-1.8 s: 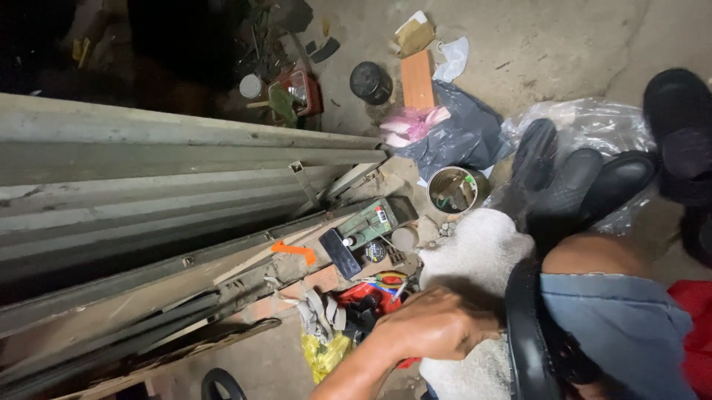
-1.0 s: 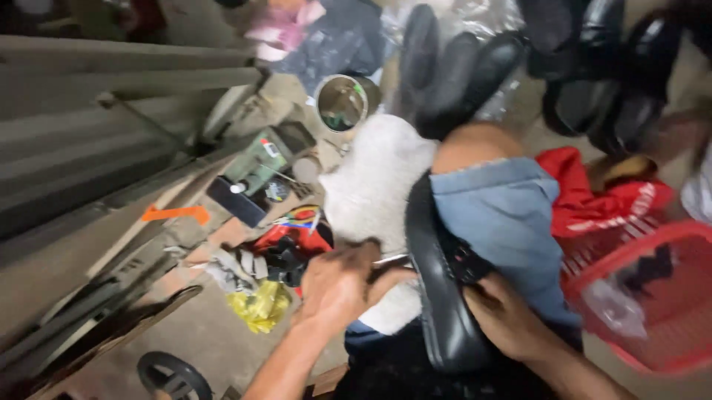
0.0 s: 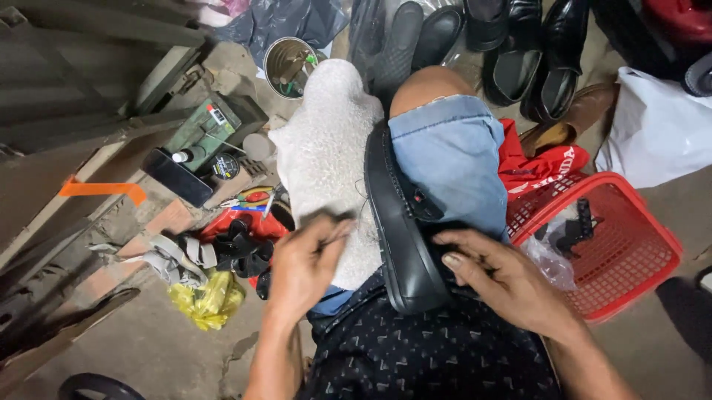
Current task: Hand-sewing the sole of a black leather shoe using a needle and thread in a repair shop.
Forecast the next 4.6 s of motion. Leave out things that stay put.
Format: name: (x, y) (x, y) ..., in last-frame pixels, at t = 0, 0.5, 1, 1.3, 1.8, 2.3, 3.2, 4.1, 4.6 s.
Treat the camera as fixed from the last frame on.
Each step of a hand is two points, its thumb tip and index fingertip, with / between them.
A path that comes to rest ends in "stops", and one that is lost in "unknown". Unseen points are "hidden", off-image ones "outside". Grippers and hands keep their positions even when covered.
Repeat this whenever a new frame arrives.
black leather loafer: (403, 222) (407, 225) (407, 225) (407, 225) (396, 229) (404, 217) (534, 79) (423, 261) (476, 171)
wooden-handled sewing awl: (299, 253) (310, 261) (187, 291) (253, 282) hidden hidden hidden (313, 210) (269, 284)
black sewing thread: (363, 206) (345, 208) (345, 207) (332, 217) (331, 221) (331, 238) (333, 273) (334, 212) (342, 212)
left hand: (347, 234)/(342, 244) (294, 224)/(315, 200) (120, 280)/(137, 274) (275, 291)/(246, 261) (275, 232)/(260, 210) (346, 243)/(355, 226) (397, 311)/(419, 293) (315, 214)/(314, 212) (314, 260)/(313, 247)
right hand: (454, 266)/(439, 241) (465, 262)/(453, 232) (484, 265)/(465, 242) (607, 216)/(591, 191) (421, 278)/(414, 239) (402, 265)/(392, 237) (550, 115)/(544, 81) (462, 338)/(475, 325) (450, 250)/(456, 223)

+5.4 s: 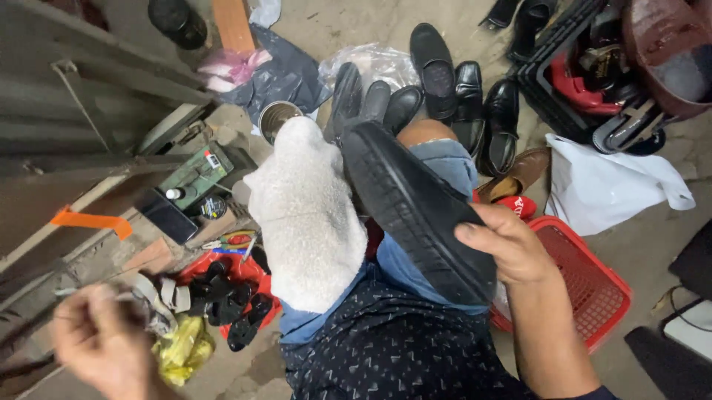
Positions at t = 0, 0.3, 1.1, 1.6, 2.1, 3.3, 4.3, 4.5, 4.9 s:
black leather loafer: (421, 211) (449, 156) (386, 238) (390, 237) (398, 241) (392, 242) (383, 240) stops
wooden-handled sewing awl: hidden hidden hidden hidden (346, 237) (310, 254) (318, 234) (320, 236) (314, 232)
black sewing thread: (310, 267) (307, 279) (319, 246) (308, 237) (324, 222) (321, 225) (343, 227) stops
left hand: (110, 291)/(112, 294) (217, 267)/(192, 242) (146, 326)/(149, 320) (250, 238)/(252, 216) (339, 265)/(345, 233) (335, 263)/(324, 232) (339, 237)/(338, 235) (340, 240)/(339, 236) (333, 237)/(333, 228)
right hand: (464, 228)/(447, 221) (471, 190)/(457, 171) (400, 258)/(385, 242) (406, 261)/(396, 250) (430, 263)/(432, 249) (422, 261)/(424, 265) (424, 248)/(424, 228) (435, 255)/(432, 250) (673, 256)/(677, 258)

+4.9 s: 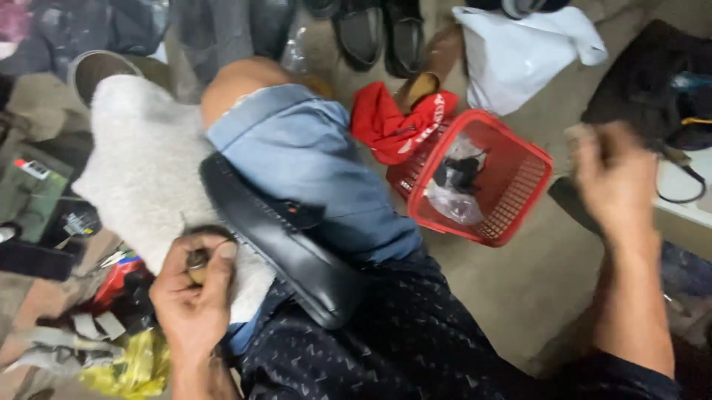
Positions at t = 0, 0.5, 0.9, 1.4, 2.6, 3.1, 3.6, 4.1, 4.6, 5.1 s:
black leather loafer: (280, 242) (280, 242) (280, 242) (280, 242) (292, 230) (285, 231) (265, 235) (268, 235) (273, 238) (268, 248)
wooden-handled sewing awl: (198, 260) (195, 268) (196, 270) (205, 273) (250, 264) (232, 265) (232, 252) hidden hidden hidden
black sewing thread: (224, 248) (222, 249) (219, 250) (226, 247) (197, 258) (197, 258) (197, 258) hidden hidden hidden
left hand: (227, 254)/(221, 244) (227, 260)/(225, 253) (229, 259)/(226, 257) (236, 258)/(230, 259) (246, 303)/(245, 274) (229, 308)/(227, 275) (218, 296)/(230, 254) (232, 286)/(252, 234) (222, 283)/(231, 246) (207, 284)/(217, 246)
right hand: (584, 139)/(587, 138) (456, 157)/(466, 146) (355, 263)/(356, 262) (362, 242)/(356, 242) (340, 249)/(316, 238) (322, 257)/(304, 239) (301, 288)/(299, 276) (294, 287)/(302, 278) (342, 256)/(336, 251) (338, 226)/(327, 212)

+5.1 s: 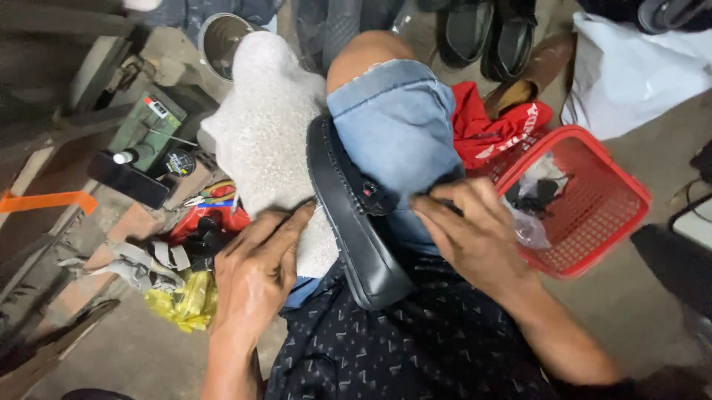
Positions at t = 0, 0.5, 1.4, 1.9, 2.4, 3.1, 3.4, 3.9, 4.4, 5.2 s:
black leather loafer: (356, 217) (356, 217) (378, 208) (369, 208) (367, 206) (355, 210) stops
wooden-handled sewing awl: hidden (307, 214) hidden hidden (273, 225) (277, 221) (260, 225) (232, 232) (203, 240) (211, 214)
black sewing thread: hidden hidden hidden hidden (311, 204) (308, 205) (318, 200) (299, 213) (285, 208) (261, 213)
left hand: (288, 236)/(307, 203) (300, 222)/(315, 214) (303, 213)/(328, 218) (316, 212)/(323, 217) (304, 232)/(262, 243) (275, 229)/(271, 250) (283, 232)/(295, 230) (232, 226)/(277, 245) (226, 227)/(269, 248) (228, 211)/(256, 235)
right hand: (418, 214)/(415, 197) (420, 236)/(407, 231) (398, 217)/(382, 206) (406, 227)/(384, 213) (400, 234)/(382, 206) (563, 214)/(556, 211) (616, 158)/(639, 179) (602, 216)/(598, 215) (645, 186)/(665, 177) (614, 160)/(621, 155)

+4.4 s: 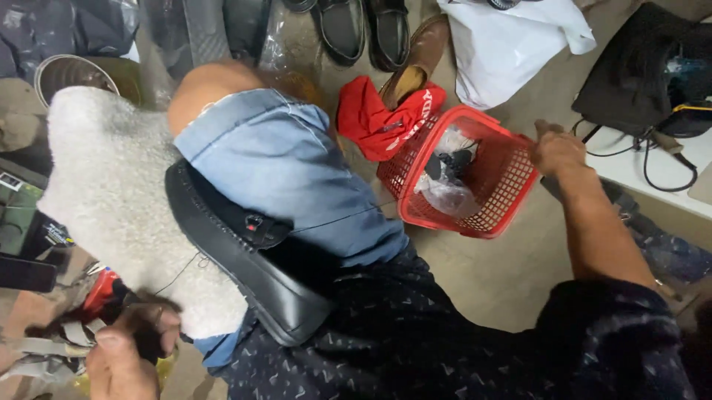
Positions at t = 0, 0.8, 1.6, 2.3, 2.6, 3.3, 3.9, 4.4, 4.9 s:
wooden-handled sewing awl: (76, 351) (83, 314) (128, 319) (171, 324) (144, 354) (155, 341) (165, 330) (131, 352) (162, 330)
black sewing thread: (180, 273) (157, 287) (189, 280) (189, 279) (177, 280) (177, 290) (127, 292) (138, 288) (132, 290)
left hand: (99, 329)/(175, 322) (102, 306)/(157, 313) (103, 353)/(164, 340) (198, 300)/(195, 290) (179, 322)/(183, 310) (130, 360)/(137, 366) (199, 291)/(189, 285) (156, 305)/(162, 305) (195, 287)/(191, 288)
right hand: (526, 140)/(540, 127) (501, 120)/(505, 114) (437, 214)/(434, 197) (296, 265)/(278, 239) (299, 261)/(285, 244) (306, 252)/(287, 247) (301, 261)/(284, 250) (303, 263)/(283, 242) (302, 268)/(284, 242)

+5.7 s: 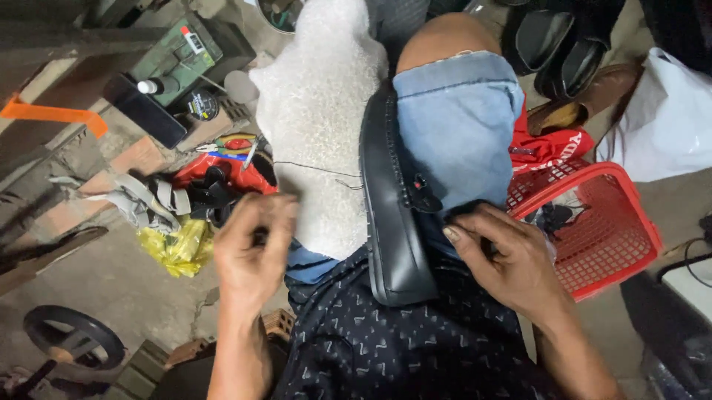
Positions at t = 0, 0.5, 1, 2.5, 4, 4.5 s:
black leather loafer: (396, 200) (396, 200) (395, 199) (410, 198) outside (561, 22)
black sewing thread: (320, 169) (313, 168) (317, 171) (337, 184) (340, 145) (309, 157)
left hand: (292, 206)/(299, 212) (351, 199)/(354, 186) (347, 211)/(355, 203) (327, 188)/(327, 191) (160, 272)/(168, 280) (224, 198)/(210, 187)
right hand: (454, 228)/(444, 229) (453, 259)/(477, 268) (406, 253)/(422, 258) (435, 238)/(443, 250) (671, 56)/(662, 71) (546, 110)/(539, 105)

